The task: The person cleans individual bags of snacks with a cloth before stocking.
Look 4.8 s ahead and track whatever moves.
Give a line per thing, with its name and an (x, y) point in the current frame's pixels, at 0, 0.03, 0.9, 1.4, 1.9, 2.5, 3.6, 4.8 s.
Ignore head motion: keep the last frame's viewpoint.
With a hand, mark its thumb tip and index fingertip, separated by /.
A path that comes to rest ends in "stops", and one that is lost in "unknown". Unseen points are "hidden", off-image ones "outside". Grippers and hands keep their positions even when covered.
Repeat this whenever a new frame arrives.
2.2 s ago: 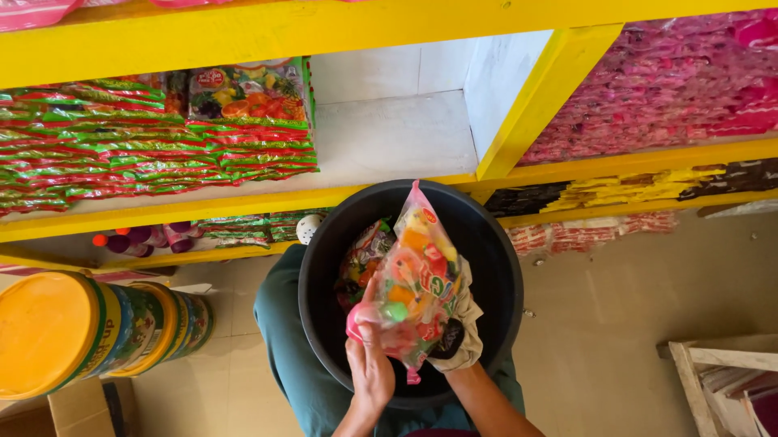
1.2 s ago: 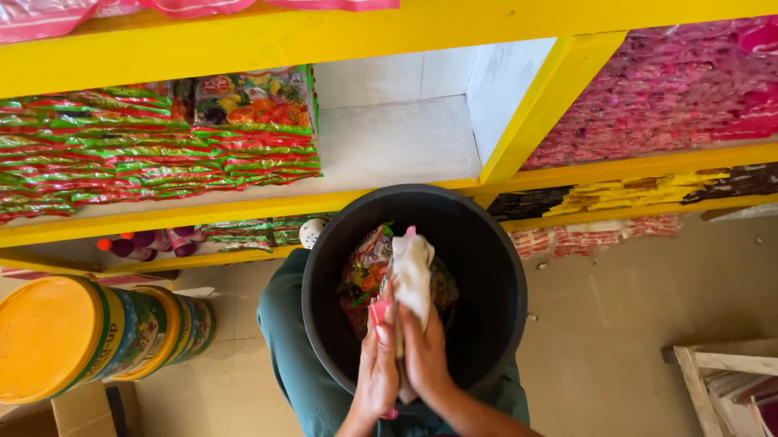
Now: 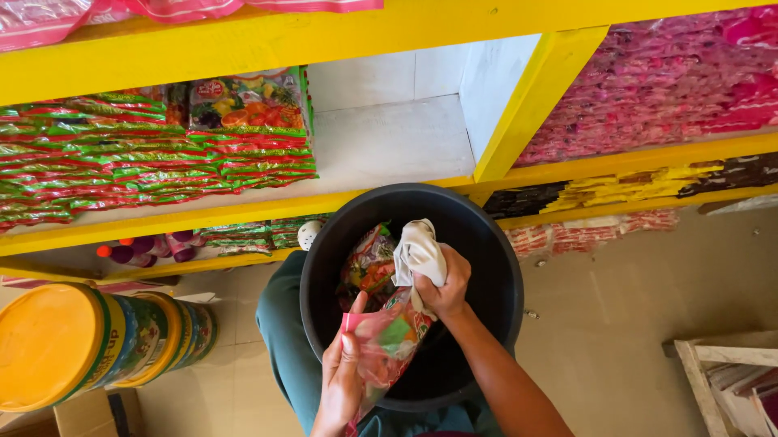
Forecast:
pink-edged clear bag of fruit jellies: (389, 336) (390, 336) (387, 348) (385, 334) (392, 304) (412, 318) (367, 307) (359, 286)
off-white cleaning cloth: (419, 252) (419, 252) (443, 247) (486, 228) (460, 218) (377, 244) (377, 246) (406, 269)
left hand: (348, 334)/(364, 297) (348, 334)/(363, 298) (312, 353)/(338, 315) (277, 354)/(308, 314) (279, 335)/(314, 310) (392, 319)/(385, 285) (337, 309)/(351, 275) (319, 310)/(328, 270)
right hand: (417, 265)/(426, 248) (417, 264)/(426, 247) (445, 250)/(452, 237) (489, 221)/(490, 207) (459, 221)/(456, 206) (370, 258)/(375, 226) (368, 278)/(385, 244) (401, 282)/(408, 262)

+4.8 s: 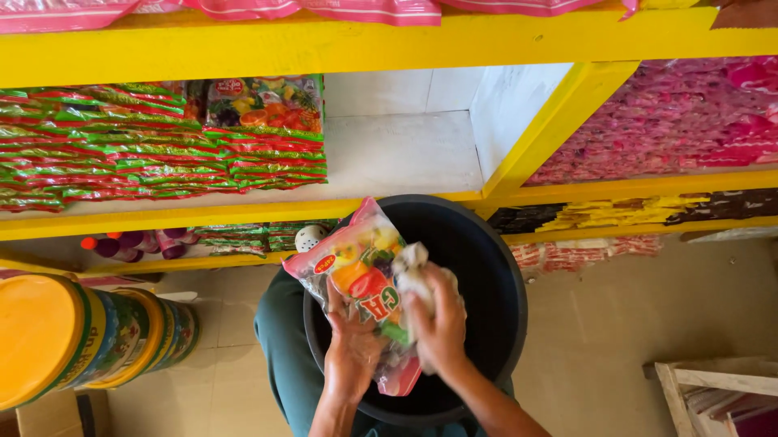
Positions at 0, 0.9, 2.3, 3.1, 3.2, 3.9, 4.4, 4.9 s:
pink-edged clear bag of fruit jellies: (367, 291) (385, 334) (397, 323) (396, 326) (387, 307) (389, 293) (373, 291) (382, 341)
off-white cleaning cloth: (415, 277) (421, 271) (448, 266) (446, 268) (416, 318) (390, 337) (385, 321) (391, 301)
left hand: (327, 314)/(335, 274) (333, 322)/(383, 314) (351, 339)/(383, 329) (362, 311)/(402, 309) (359, 305)/(399, 302) (357, 313)/(393, 309) (345, 322)/(379, 310) (373, 338)/(398, 334)
right hand: (409, 290)/(416, 270) (418, 263)/(418, 250) (451, 263)/(445, 260) (446, 270)/(451, 257) (414, 328)/(425, 300) (385, 348)/(394, 314) (396, 321)/(399, 302) (390, 310)/(393, 276)

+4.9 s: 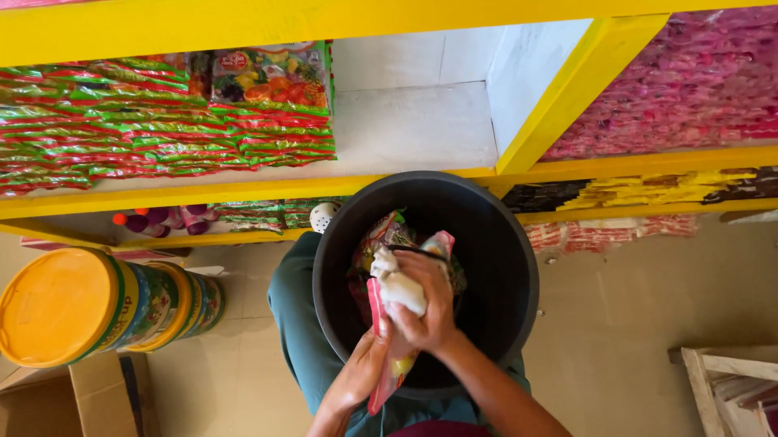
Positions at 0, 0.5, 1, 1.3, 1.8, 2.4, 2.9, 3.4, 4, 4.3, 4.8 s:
pink-edged clear bag of fruit jellies: (391, 325) (392, 315) (427, 280) (431, 280) (394, 291) (391, 307) (389, 307) (393, 331) (403, 319) (409, 308) (410, 300)
off-white cleaning cloth: (399, 285) (420, 278) (390, 313) (414, 306) (418, 308) (423, 313) (423, 319) (435, 306) (441, 295) (469, 289) (481, 279)
left hand: (382, 322)/(408, 319) (398, 318)/(400, 307) (400, 333)/(398, 317) (382, 319)/(385, 312) (379, 321)/(383, 313) (386, 331)/(386, 323) (393, 343)/(397, 332) (374, 328)/(369, 314) (397, 308)/(400, 297) (394, 314)/(397, 308) (371, 310)/(373, 296)
right hand: (397, 294)/(402, 260) (417, 275)/(416, 263) (387, 338)/(401, 296) (416, 326)/(423, 291) (409, 322)/(421, 289) (409, 330)/(423, 299) (413, 341)/(421, 301) (425, 317)/(436, 294) (438, 311)/(444, 282) (466, 302)/(470, 265) (481, 289)/(487, 264)

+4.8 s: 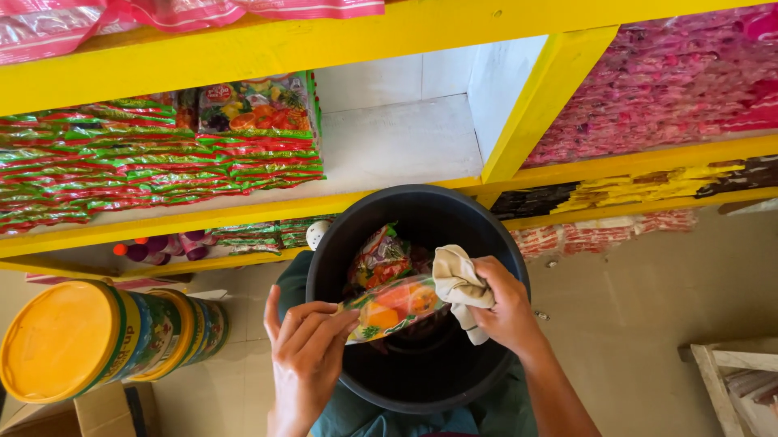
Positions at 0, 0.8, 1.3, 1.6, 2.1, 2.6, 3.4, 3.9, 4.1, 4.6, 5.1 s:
pink-edged clear bag of fruit jellies: (391, 310) (390, 318) (380, 335) (382, 326) (374, 331) (384, 307) (403, 323) (406, 317) (390, 333) (401, 324) (381, 314)
off-white cleaning cloth: (461, 284) (490, 283) (418, 311) (433, 296) (431, 292) (446, 291) (452, 282) (512, 264) (401, 314) (450, 284) (475, 270)
left hand: (352, 322)/(352, 308) (358, 324)/(358, 318) (364, 337)/(369, 325) (361, 337)/(363, 329) (339, 343)/(337, 337) (337, 317)/(334, 306) (391, 310)/(386, 301) (390, 311)/(387, 305) (391, 324)/(386, 318) (390, 322)/(388, 305) (355, 309)/(358, 306)
right hand: (462, 294)/(465, 268) (475, 292)/(491, 268) (416, 325)/(418, 294) (431, 307)/(436, 277) (427, 307)/(430, 277) (435, 299)/(442, 273) (452, 293)/(453, 261) (488, 285)/(502, 248) (425, 332)/(415, 294) (472, 292)/(457, 265) (474, 279)/(474, 245)

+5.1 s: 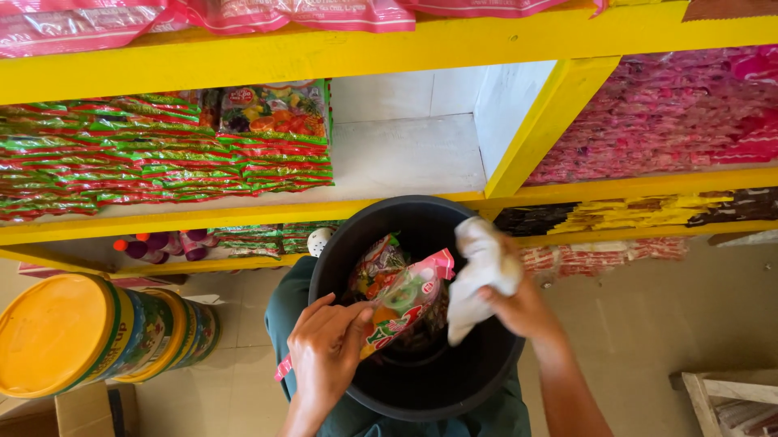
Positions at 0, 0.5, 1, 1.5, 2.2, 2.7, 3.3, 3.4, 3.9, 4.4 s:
pink-edged clear bag of fruit jellies: (391, 312) (391, 321) (389, 334) (405, 312) (399, 324) (393, 310) (416, 305) (413, 303) (412, 317) (397, 319)
off-white cleaning cloth: (481, 276) (427, 299) (413, 307) (464, 281) (478, 275) (457, 277) (446, 215) (441, 213) (440, 209) (423, 265)
left hand: (366, 306)/(369, 304) (373, 324)/(376, 311) (385, 309)/(386, 307) (374, 322)/(372, 318) (325, 355)/(326, 353) (367, 372)/(371, 290) (359, 334)/(381, 308) (360, 331)/(392, 313) (354, 315)/(402, 301) (340, 311)/(389, 293)
right hand: (481, 285)/(481, 252) (431, 301)/(433, 283) (419, 314)/(422, 292) (465, 287)/(460, 263) (466, 273)/(476, 251) (450, 259)/(468, 250) (442, 217)/(452, 197) (434, 211)/(441, 189) (421, 199)/(433, 184) (426, 268)/(427, 249)

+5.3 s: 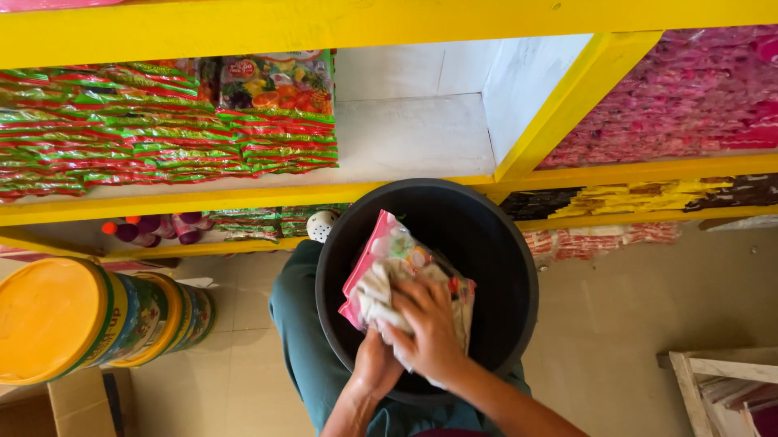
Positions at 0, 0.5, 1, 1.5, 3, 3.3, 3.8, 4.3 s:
pink-edged clear bag of fruit jellies: (399, 269) (390, 269) (373, 282) (373, 285) (386, 303) (379, 289) (376, 291) (391, 278)
off-white cleaning cloth: (387, 300) (398, 300) (415, 295) (410, 280) (431, 268) (422, 321) (420, 300) (417, 292)
left hand: (379, 315)/(405, 300) (369, 308)/(400, 291) (337, 300)/(363, 270) (361, 320)/(406, 299) (337, 325)/(371, 290) (341, 321)/(367, 288) (349, 333)/(388, 302) (375, 350)/(398, 323)
right hand: (386, 316)/(392, 288) (392, 328)/(398, 303) (412, 318)/(413, 297) (402, 314)/(406, 290) (431, 254)/(431, 249) (421, 322)/(427, 311) (416, 321)/(428, 284) (389, 334)/(393, 305)

